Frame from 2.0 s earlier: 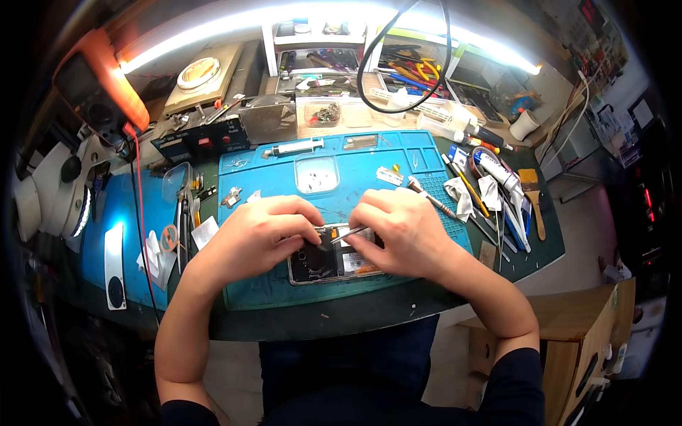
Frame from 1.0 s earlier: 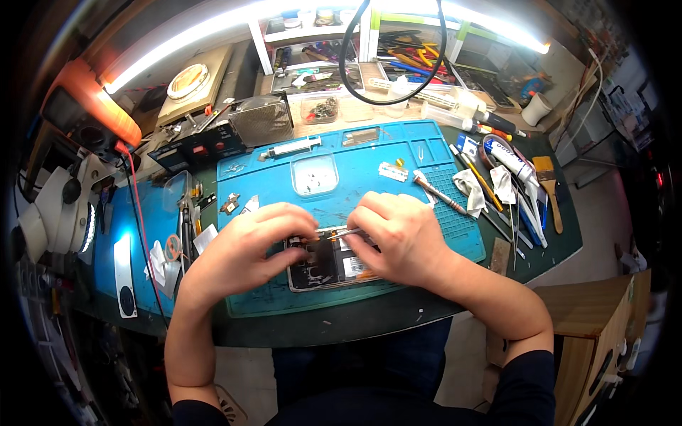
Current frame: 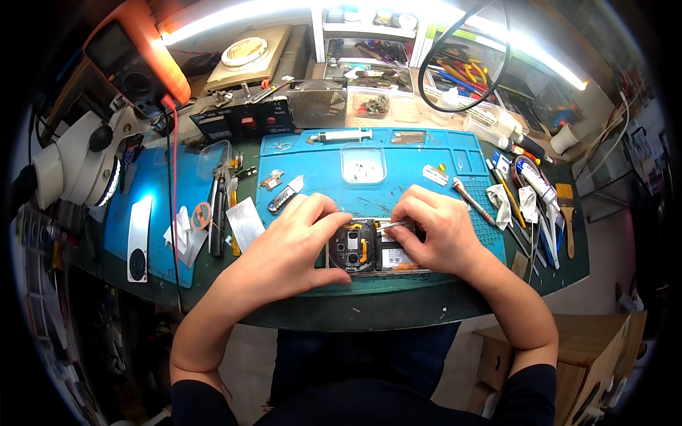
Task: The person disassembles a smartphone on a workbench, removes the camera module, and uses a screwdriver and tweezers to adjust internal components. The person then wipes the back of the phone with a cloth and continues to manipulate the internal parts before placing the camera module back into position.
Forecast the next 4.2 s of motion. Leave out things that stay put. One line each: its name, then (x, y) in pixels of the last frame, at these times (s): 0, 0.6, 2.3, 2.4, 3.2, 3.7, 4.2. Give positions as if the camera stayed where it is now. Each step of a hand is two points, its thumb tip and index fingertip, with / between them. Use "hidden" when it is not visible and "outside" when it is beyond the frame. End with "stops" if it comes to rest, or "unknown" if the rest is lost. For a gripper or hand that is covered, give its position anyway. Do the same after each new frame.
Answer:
black plastic phone board cover with graphite flap: (352, 246) (349, 247) (333, 243) (333, 243) (336, 249) (299, 158) (282, 156)
metal tweezers: (395, 224) (392, 223) (384, 219) (384, 219) (390, 217) (408, 204) (417, 190)
left hand: (340, 279)/(350, 220) (347, 276)/(355, 216) (328, 275)/(341, 216) (327, 275)/(340, 216) (328, 276)/(341, 218) (308, 187)/(290, 129) (301, 186)/(284, 143)
right hand: (393, 230)/(402, 224) (391, 229)/(402, 222) (387, 227)/(399, 219) (387, 226)/(399, 219) (391, 222)/(400, 216) (410, 211)/(413, 206) (428, 198)/(423, 188)

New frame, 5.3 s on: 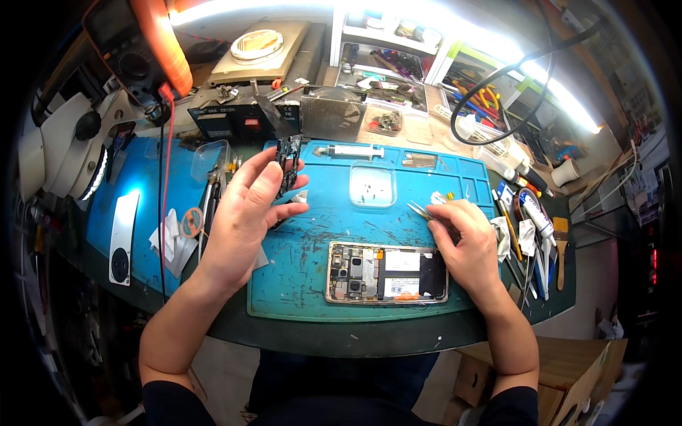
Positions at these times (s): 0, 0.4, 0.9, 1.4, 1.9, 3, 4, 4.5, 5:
black plastic phone board cover with graphite flap: (287, 165) (284, 162) (287, 163) (289, 162) (303, 176) stops
left hand: (271, 163)/(286, 151) (261, 157)/(288, 155) (261, 156)/(291, 155) (260, 155)/(295, 154) (255, 152)/(317, 177) (259, 154)/(318, 183) stops

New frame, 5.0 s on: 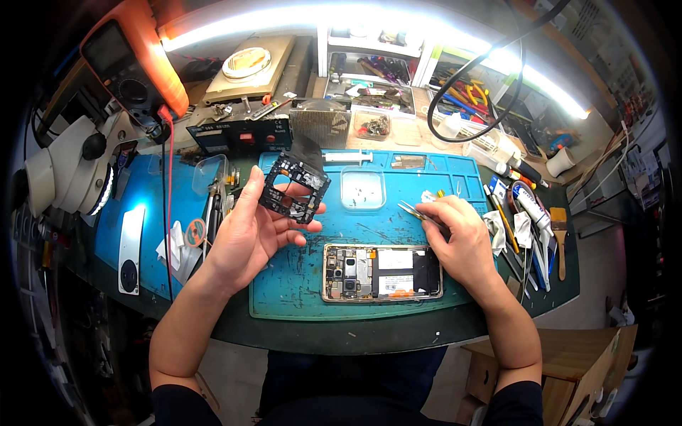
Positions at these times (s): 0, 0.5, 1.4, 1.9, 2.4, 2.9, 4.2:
black plastic phone board cover with graphite flap: (294, 189) (305, 194) (304, 189) (343, 237) (352, 248) (353, 271) (428, 195)
left hand: (252, 167)/(308, 190) (268, 175)/(309, 195) (259, 169)/(311, 192) (335, 286)/(329, 184) (344, 294)/(343, 191) (303, 285)/(296, 241) (318, 316)/(318, 277)
right hand: (429, 223)/(424, 209) (429, 223)/(425, 211) (429, 222)/(425, 208) (438, 231)/(461, 189) (373, 281)/(372, 240) (375, 292)/(364, 243) (469, 184)/(411, 195)

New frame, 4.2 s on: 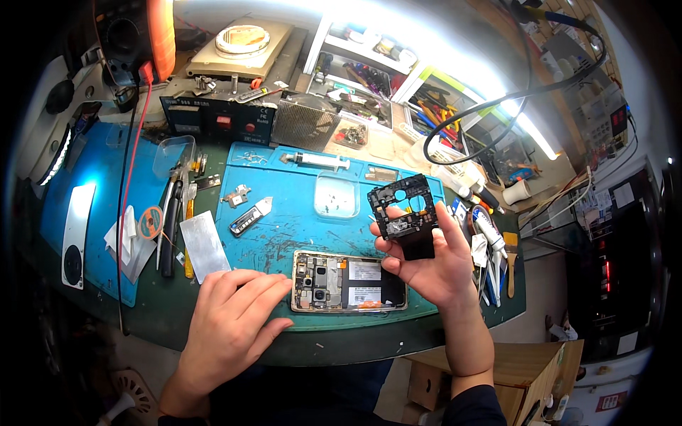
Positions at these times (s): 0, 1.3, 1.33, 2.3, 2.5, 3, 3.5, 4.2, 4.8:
black plastic phone board cover with graphite flap: (403, 210) (400, 217) (399, 218) (381, 232) (383, 233) (381, 231) (380, 231) (386, 224) (385, 226)
left hand: (283, 325)/(287, 284) (288, 337)/(281, 293) (288, 337)/(281, 292) (284, 344)/(274, 287) (283, 343)/(274, 285) stops
right hand: (443, 204)/(386, 208) (428, 225)/(384, 214) (428, 226)/(384, 214) (407, 248)/(374, 230) (408, 246)/(374, 231) (407, 244)/(373, 230) (400, 241)/(371, 228) (414, 221)/(374, 225) (412, 223)/(374, 225)

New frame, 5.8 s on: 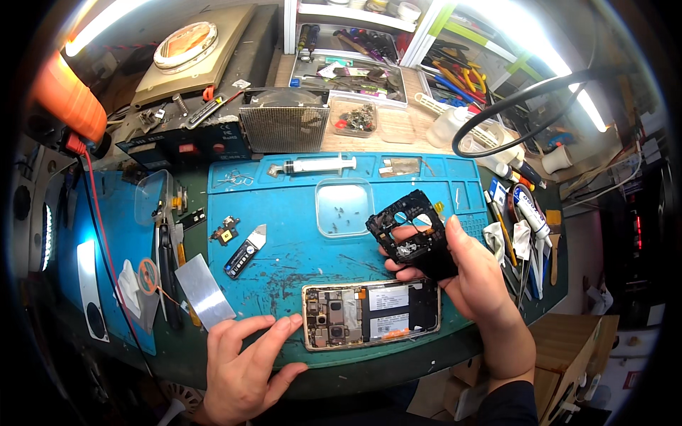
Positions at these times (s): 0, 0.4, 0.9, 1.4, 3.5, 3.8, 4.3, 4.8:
black plastic phone board cover with graphite flap: (408, 229) (407, 229) (406, 231) (406, 231) (245, 301) stops
left hand: (304, 367)/(283, 321) (304, 366)/(282, 320) (305, 367)/(283, 319) (302, 366)/(284, 318) (219, 321)/(175, 284) (238, 349)/(231, 339) (267, 363)/(260, 347) (279, 370)/(277, 361)
right hand: (451, 214)/(396, 234) (450, 214)/(395, 235) (451, 215)/(394, 235) (444, 219)/(396, 233) (519, 281)/(522, 271) (523, 268)/(530, 262) (521, 241)/(524, 247) (489, 251)/(500, 239)

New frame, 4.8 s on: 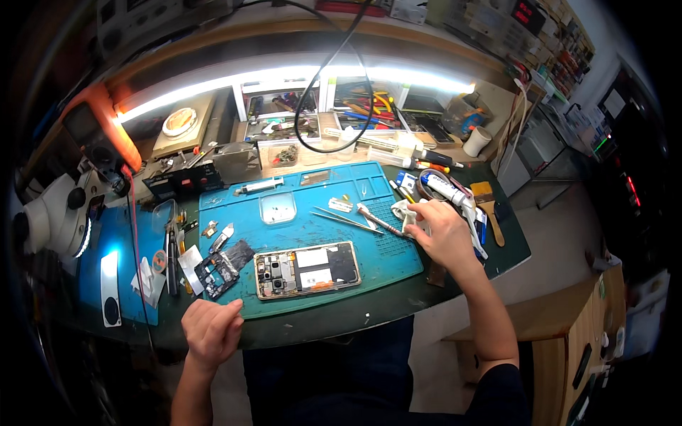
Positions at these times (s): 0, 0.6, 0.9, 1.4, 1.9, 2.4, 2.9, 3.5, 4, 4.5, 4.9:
small crumpled white cloth: (406, 214) (326, 242) (295, 249) (296, 248) (296, 248) (301, 243) (298, 260) (300, 268) (303, 279) (332, 221) (341, 206)
left hand: (242, 315)/(238, 302) (241, 308)/(241, 297) (245, 313)/(242, 300) (250, 314)/(241, 296) (251, 312)/(234, 286) (249, 308)/(227, 276) (251, 308)/(227, 272) (252, 305)/(222, 266) (251, 304)/(219, 264) (250, 302)/(219, 264) (244, 301)/(215, 263)
right hand: (412, 226)/(417, 213) (347, 248)/(338, 244) (320, 256)/(303, 251) (323, 255)/(304, 251) (323, 256)/(304, 251) (326, 255)/(307, 248) (326, 275)/(304, 259) (330, 283)/(305, 264) (330, 283)/(308, 272) (352, 229)/(340, 222) (336, 289)/(319, 245)

